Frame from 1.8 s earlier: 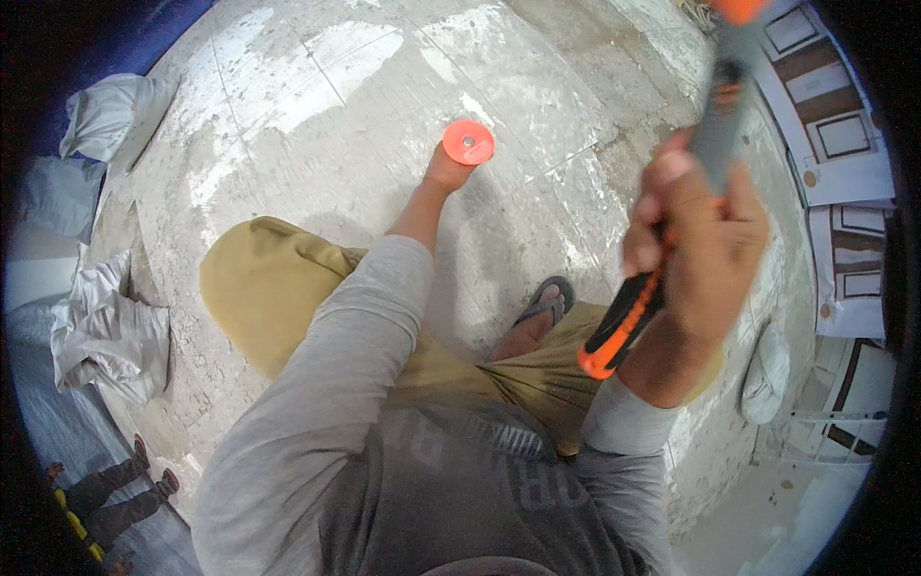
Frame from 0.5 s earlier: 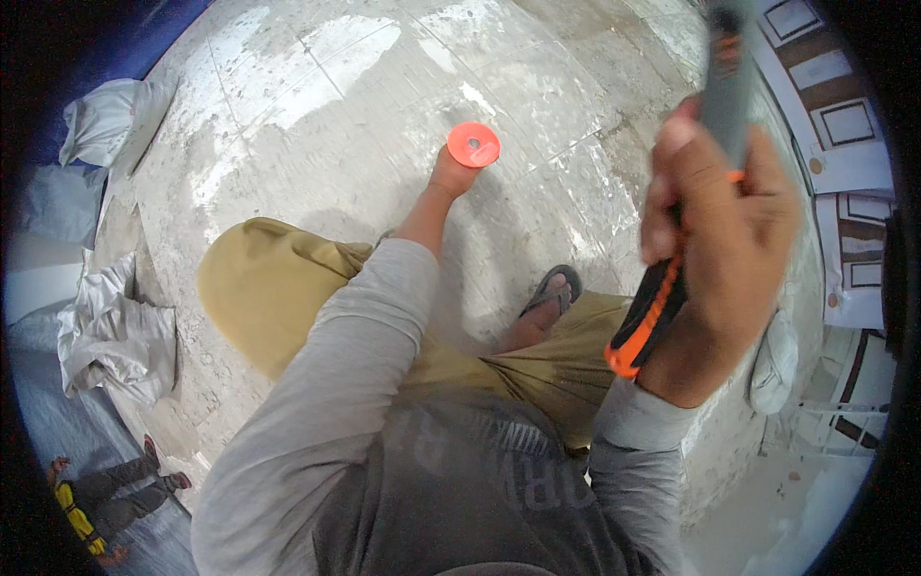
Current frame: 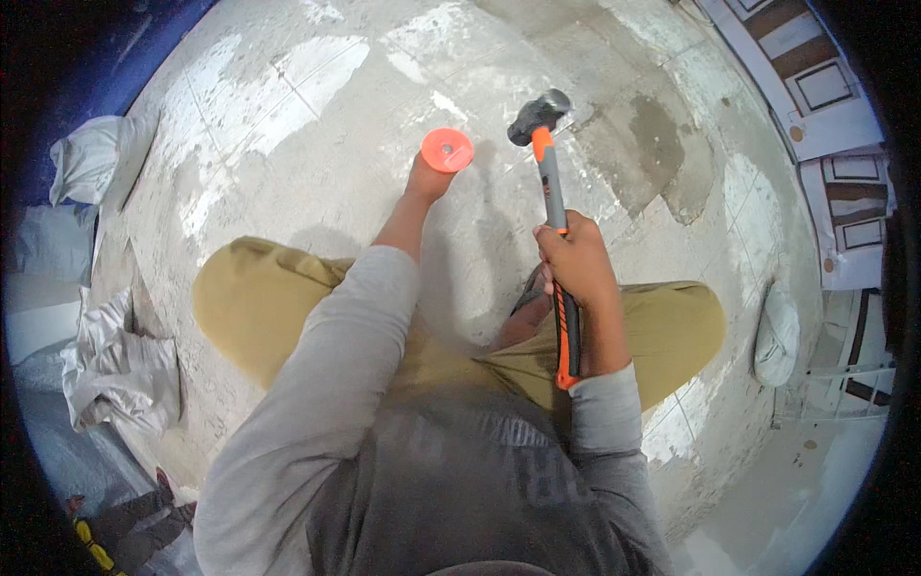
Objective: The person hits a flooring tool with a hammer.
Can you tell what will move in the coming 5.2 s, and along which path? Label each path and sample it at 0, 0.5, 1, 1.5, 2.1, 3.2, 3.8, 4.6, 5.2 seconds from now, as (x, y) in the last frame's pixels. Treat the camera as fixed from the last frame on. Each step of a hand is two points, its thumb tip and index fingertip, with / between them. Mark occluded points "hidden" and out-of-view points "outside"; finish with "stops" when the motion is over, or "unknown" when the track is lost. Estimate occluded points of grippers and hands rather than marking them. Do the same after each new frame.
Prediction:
sledge hammer with grey and orange handle: (555, 213) (599, 181) (521, 221) (629, 160) (554, 219) (535, 217) (647, 130) (595, 139) (550, 205)
chisel with round orange hand guard: (446, 153) (443, 151) (445, 154) (448, 154) (429, 150) (457, 150) (452, 140) (453, 141) (428, 137)
left hand: (468, 158)/(457, 144) (468, 157)/(456, 141) (467, 157)/(457, 143) (472, 159)/(459, 144) (457, 152)/(446, 138) (475, 153)/(467, 139) (475, 143)/(464, 132) (478, 146)/(467, 132) (451, 136)/(443, 127)
right hand: (540, 230)/(546, 239) (568, 201)/(572, 210) (514, 245)/(521, 253) (591, 175)/(596, 184) (536, 242)/(542, 250) (525, 243)/(535, 249) (609, 142)/(611, 155) (570, 157)/(581, 177) (538, 229)/(542, 238)

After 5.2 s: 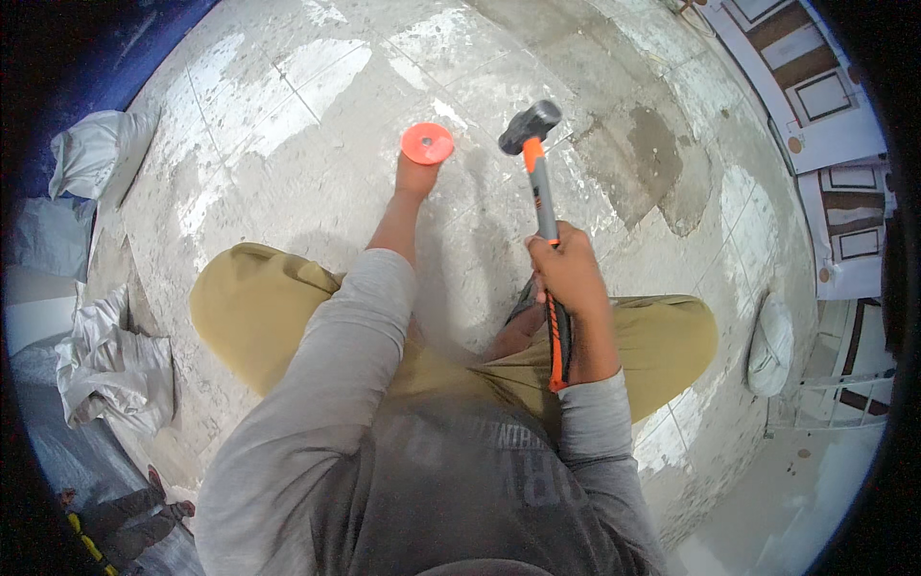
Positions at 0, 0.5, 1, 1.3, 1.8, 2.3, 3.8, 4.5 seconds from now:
sledge hammer with grey and orange handle: (545, 219) (580, 188) (670, 92) (546, 212) (693, 106) (551, 222) (611, 159) (562, 218)
chisel with round orange hand guard: (426, 147) (453, 144) (448, 148) (452, 148) (456, 151) (443, 150) (464, 149) (438, 138)
left hand: (449, 146)/(442, 137) (476, 148)/(466, 134) (469, 155)/(460, 142) (473, 152)/(466, 139) (477, 156)/(469, 146) (466, 151)/(459, 141) (488, 155)/(480, 143) (463, 139)/(455, 131)
right hand: (533, 243)/(538, 251) (554, 206)/(560, 215) (594, 92)/(600, 105) (533, 237)/(541, 247) (647, 109)/(649, 117) (535, 244)/(542, 253) (586, 175)/(589, 192) (547, 237)/(551, 245)

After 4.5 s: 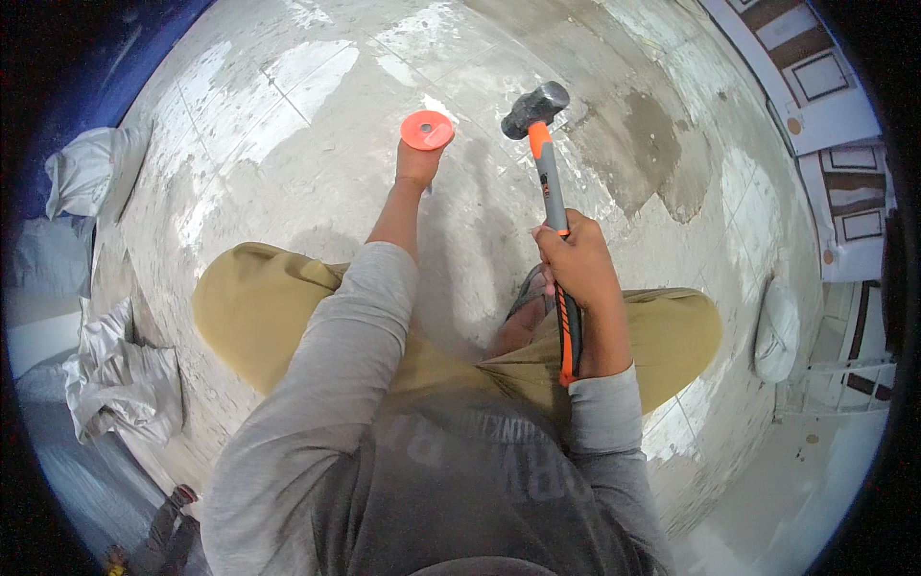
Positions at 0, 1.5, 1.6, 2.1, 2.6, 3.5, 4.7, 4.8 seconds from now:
sledge hammer with grey and orange handle: (554, 210) (620, 166) (680, 133) (552, 225) (559, 224) (564, 145) (496, 214) (503, 205)
chisel with round orange hand guard: (426, 134) (464, 147) (469, 150) (475, 147) (356, 130) (419, 135) (429, 151) (432, 141)
left hand: (451, 134)/(443, 126) (485, 154)/(475, 141) (488, 156)/(480, 144) (489, 157)/(483, 145) (370, 108)/(363, 112) (442, 135)/(430, 125) (458, 144)/(449, 127) (452, 143)/(442, 127)
right hand: (539, 231)/(545, 238) (586, 184)/(589, 192) (634, 140)/(637, 149) (540, 249)/(546, 261) (543, 239)/(549, 249) (534, 165)/(539, 172) (492, 229)/(503, 230) (497, 231)/(506, 234)

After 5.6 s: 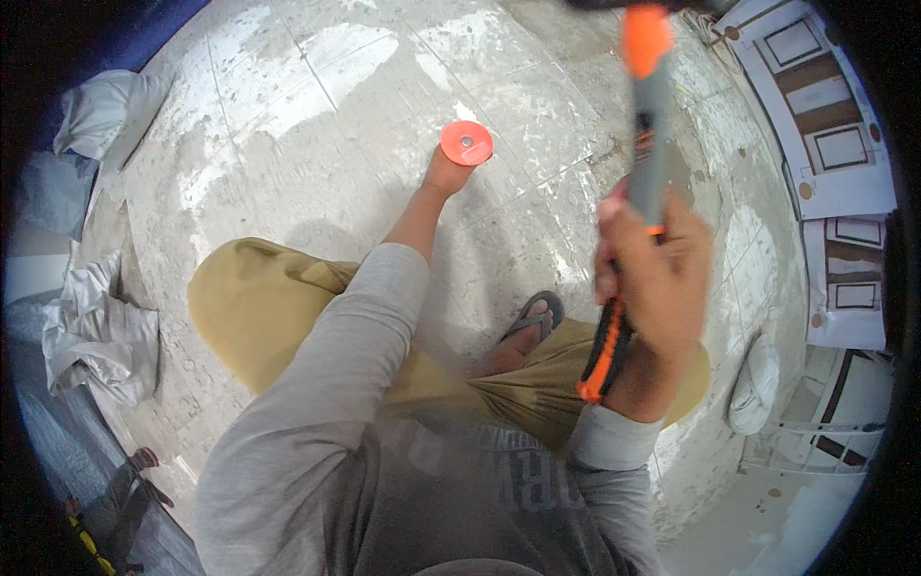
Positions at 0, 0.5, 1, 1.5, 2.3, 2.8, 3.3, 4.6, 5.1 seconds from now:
sledge hammer with grey and orange handle: (648, 190) (526, 230) (743, 178) (826, 133) (604, 120) (557, 212) (616, 179) (582, 201) (701, 142)
chisel with round orange hand guard: (465, 145) (471, 152) (449, 135) (443, 135) (450, 137) (439, 129) (459, 134) (446, 128) (473, 145)
left hand: (490, 156)/(479, 137) (499, 158)/(497, 140) (480, 143)/(472, 130) (469, 142)/(459, 127) (470, 148)/(462, 130) (462, 138)/(453, 124) (477, 146)/(469, 128) (474, 132)/(463, 117) (483, 155)/(480, 143)
right hand: (614, 202)/(616, 208) (525, 235)/(537, 237) (700, 169)/(693, 177) (763, 91)/(738, 118) (553, 139)/(561, 149) (536, 233)/(540, 241) (585, 191)/(588, 203) (560, 216)/(561, 224) (622, 136)/(623, 145)

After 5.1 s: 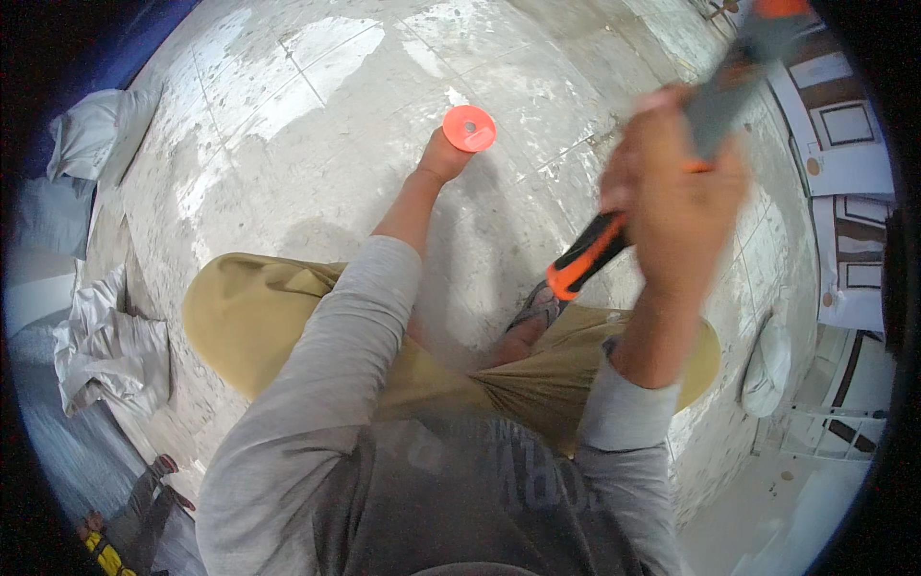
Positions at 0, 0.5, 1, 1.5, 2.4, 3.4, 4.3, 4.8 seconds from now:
sledge hammer with grey and orange handle: (708, 122) (596, 201) (700, 160) (557, 214) (724, 192) (592, 207) (583, 182) (537, 193)
chisel with round orange hand guard: (466, 131) (429, 115) (455, 130) (429, 125) (457, 136) (487, 135) (494, 124) (483, 123)
left hand: (477, 140)/(473, 128) (455, 121)/(445, 107) (475, 141)/(467, 123) (456, 134)/(445, 116) (476, 139)/(470, 131) (500, 137)/(489, 127) (502, 126)/(496, 121) (492, 124)/(485, 119)
right hand: (618, 118)/(620, 128) (571, 216)/(572, 226) (640, 154)/(639, 161) (538, 234)/(542, 243) (672, 174)/(669, 174) (571, 222)/(572, 230) (569, 201)/(571, 210) (525, 209)/(530, 216)

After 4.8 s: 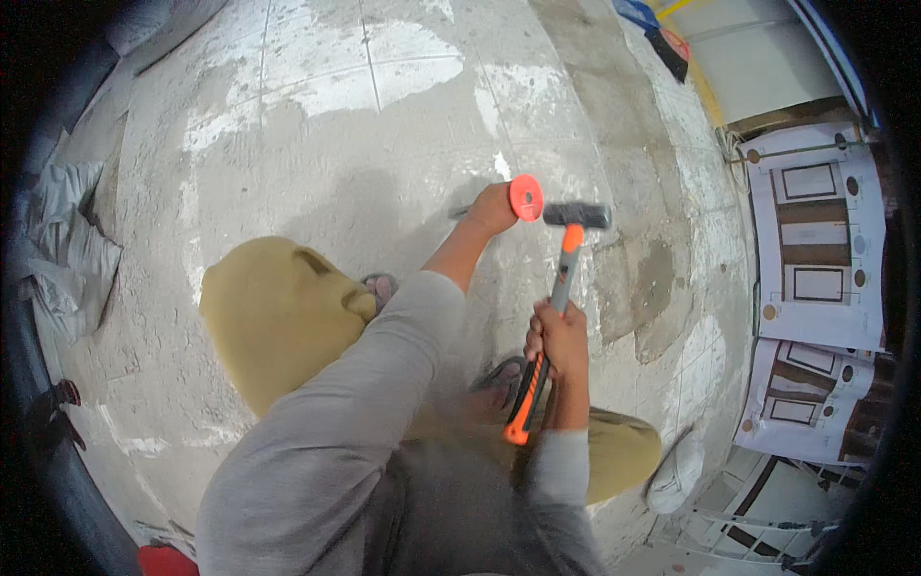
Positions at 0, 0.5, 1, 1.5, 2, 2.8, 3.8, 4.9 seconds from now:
sledge hammer with grey and orange handle: (560, 292) (597, 310) (559, 302) (748, 264) (535, 252) (546, 278) (713, 235) (758, 317)
chisel with round orange hand guard: (518, 200) (526, 193) (466, 126) (485, 147) (487, 154) (470, 138) (490, 162) (478, 154)
left hand: (526, 205)/(521, 197) (536, 204)/(531, 190) (493, 135)/(480, 127) (500, 163)/(498, 142) (509, 165)/(512, 150) (483, 152)/(488, 135) (497, 172)/(498, 159) (489, 172)/(487, 154)
right hand: (545, 302)/(545, 309) (576, 315)/(575, 318) (538, 311)/(537, 316) (717, 250)/(708, 254) (524, 265)/(524, 271) (529, 295)/(530, 302) (625, 224)/(622, 225) (726, 299)/(715, 299)

